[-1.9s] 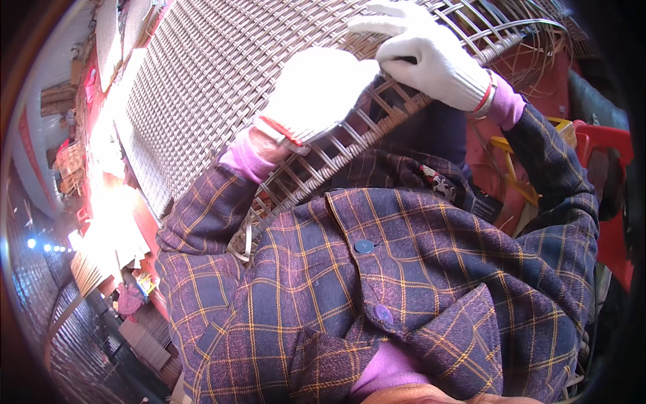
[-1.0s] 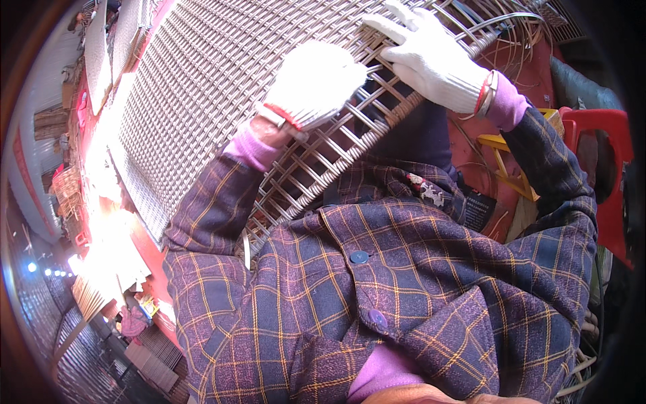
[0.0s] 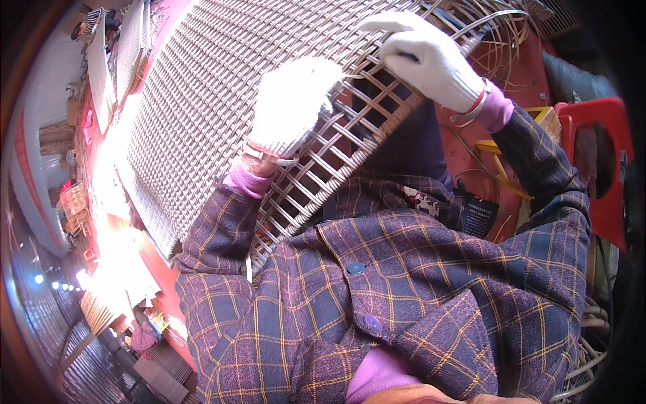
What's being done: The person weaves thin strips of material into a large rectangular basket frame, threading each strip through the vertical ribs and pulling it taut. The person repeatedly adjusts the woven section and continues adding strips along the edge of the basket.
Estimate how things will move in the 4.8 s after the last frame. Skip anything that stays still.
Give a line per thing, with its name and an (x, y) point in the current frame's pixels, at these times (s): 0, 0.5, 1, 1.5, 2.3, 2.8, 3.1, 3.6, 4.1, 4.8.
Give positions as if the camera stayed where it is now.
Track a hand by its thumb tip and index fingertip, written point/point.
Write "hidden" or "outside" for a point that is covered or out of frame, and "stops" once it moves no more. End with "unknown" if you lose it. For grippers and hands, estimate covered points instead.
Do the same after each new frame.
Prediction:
thin flat rattan weaving strip: (353, 77) (408, 29) (458, 0) (380, 69) (375, 60) (397, 55) (436, 20) (394, 49) (405, 48) (420, 16)
left hand: (340, 89)/(343, 71) (387, 55)/(389, 68) (451, 14)/(443, 19) (338, 109)/(359, 84) (380, 80)/(382, 105) (365, 91)/(368, 80) (415, 13)/(416, 11) (374, 60)/(382, 51) (387, 61)/(392, 54) (402, 33)/(401, 27)
right hand: (388, 51)/(391, 51) (440, 16)/(430, 6) (441, 36)/(435, 25) (414, 70)/(409, 63) (403, 71)/(394, 63) (418, 42)/(414, 37) outside (427, 43)/(415, 35) (422, 35)/(422, 37) (445, 23)/(437, 20)

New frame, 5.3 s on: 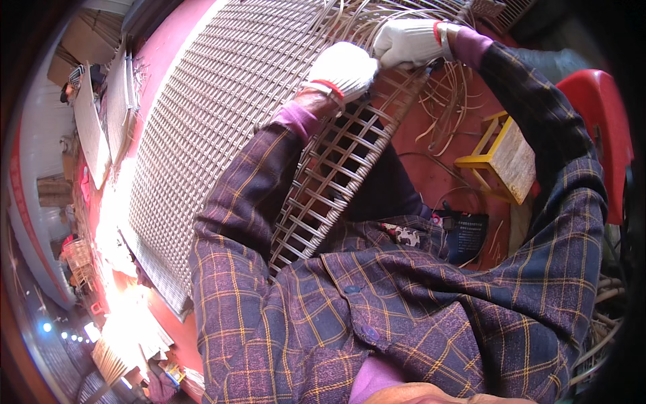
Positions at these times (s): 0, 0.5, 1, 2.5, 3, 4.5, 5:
thin flat rattan weaving strip: (376, 57) (365, 51) (272, 265) hidden hidden hidden hidden
left hand: (369, 72)/(362, 71) (363, 171)/(366, 152) (377, 190)/(385, 171) (257, 275)/(250, 270) (267, 279)/(261, 278) (248, 308)/(247, 316) (249, 308)/(250, 316)
right hand: (387, 59)/(399, 62) (389, 65)/(392, 63) (440, 15)/(429, 12) (263, 253)/(254, 244) (260, 262)/(253, 259) (243, 298)/(233, 299) (240, 294)/(233, 286)

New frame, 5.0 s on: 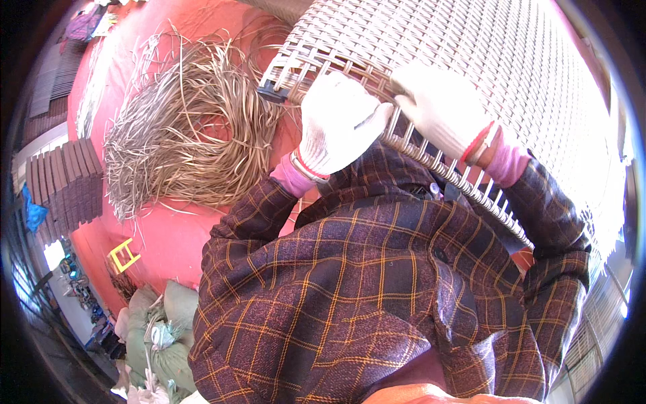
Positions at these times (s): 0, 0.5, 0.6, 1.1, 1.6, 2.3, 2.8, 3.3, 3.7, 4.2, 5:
thin flat rattan weaving strip: hidden (400, 94) (397, 95) (392, 92) (430, 117) (431, 118) (451, 134) (476, 163) (505, 227) (538, 189) (577, 112)
left hand: (383, 111)/(373, 113) (389, 109)/(379, 110) (390, 111)/(379, 112) (390, 109)/(376, 115) (399, 113)/(385, 118) (401, 112)/(388, 111) (442, 132)/(434, 129) (416, 113)/(403, 100) (482, 132)/(485, 123) (262, 54)/(254, 44) (234, 36)/(250, 28)
right hand: (399, 97)/(401, 83) (417, 94)/(418, 95) (414, 96)/(413, 95) (402, 82)/(396, 92) (457, 131)/(446, 121) (462, 136)/(452, 138) (464, 97)/(440, 121) (470, 114)/(460, 123) (464, 117)/(442, 97) (436, 93)/(415, 92) (450, 87)/(429, 87)

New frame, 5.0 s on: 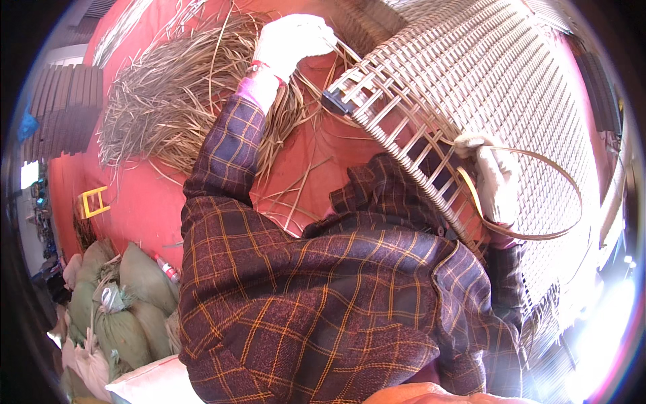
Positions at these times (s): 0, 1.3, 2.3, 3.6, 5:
thin flat rattan weaving strip: (577, 202) (572, 189) (330, 140) (384, 36) (514, 125)
left hand: (304, 24)/(321, 23) (347, 1)/(353, 19) (358, 68)/(361, 60) (353, 73)/(362, 57) (415, 128)/(418, 114)
right hand: (481, 149)/(464, 144) (482, 152)/(468, 158) (479, 142)/(462, 135) (471, 120)/(455, 136) (562, 238)/(559, 228)

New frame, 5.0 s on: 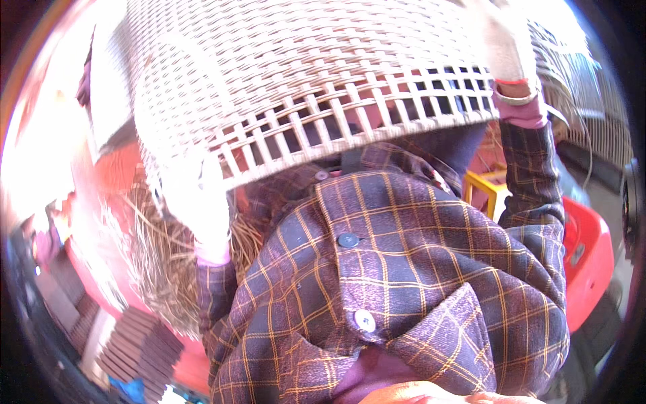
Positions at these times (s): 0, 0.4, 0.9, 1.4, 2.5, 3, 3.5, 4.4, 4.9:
thin flat rattan weaving strip: (197, 56) (184, 53) (193, 38) (225, 19) (195, 104) (194, 116) (195, 145) (209, 119) (237, 116)
left hand: (210, 160)/(198, 154) (287, 146)/(284, 133) (315, 127)/(320, 130) (324, 126)/(329, 124) (361, 147)/(346, 120) (359, 139)/(344, 123) (188, 149)/(189, 126) (189, 130)/(192, 107) (218, 129)/(210, 125)
right hand: outside (534, 84)/(535, 75) (544, 78)/(542, 67) (552, 60)/(554, 63) (545, 81)/(540, 69) unknown

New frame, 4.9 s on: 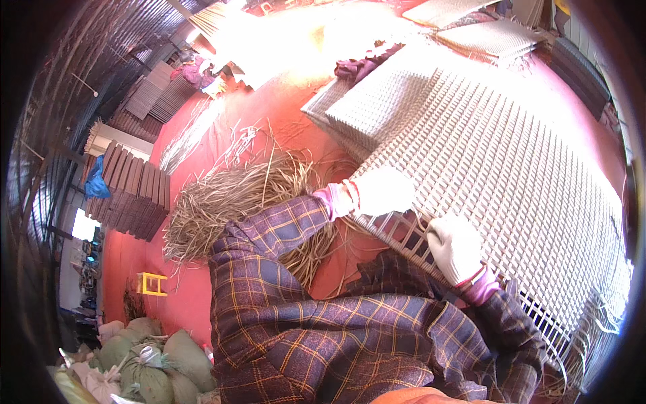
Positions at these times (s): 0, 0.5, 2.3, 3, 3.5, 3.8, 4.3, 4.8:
thin flat rattan weaving strip: (420, 217) (423, 214) hidden hidden (589, 313) (596, 314) hidden hidden
left hand: (406, 210)/(404, 203) (409, 209)/(402, 209) (481, 305)/(497, 299) (468, 314)/(503, 298) (451, 304)/(499, 295) (480, 293)/(500, 281) (484, 278)/(483, 273) (489, 285)/(491, 278)
right hand: (430, 231)/(434, 231) (429, 229)/(432, 229) (580, 361)/(583, 357) (577, 358)/(578, 352) (595, 319)/(591, 315) (598, 320)/(591, 320) (534, 315)/(540, 310) (536, 308)/(538, 304)

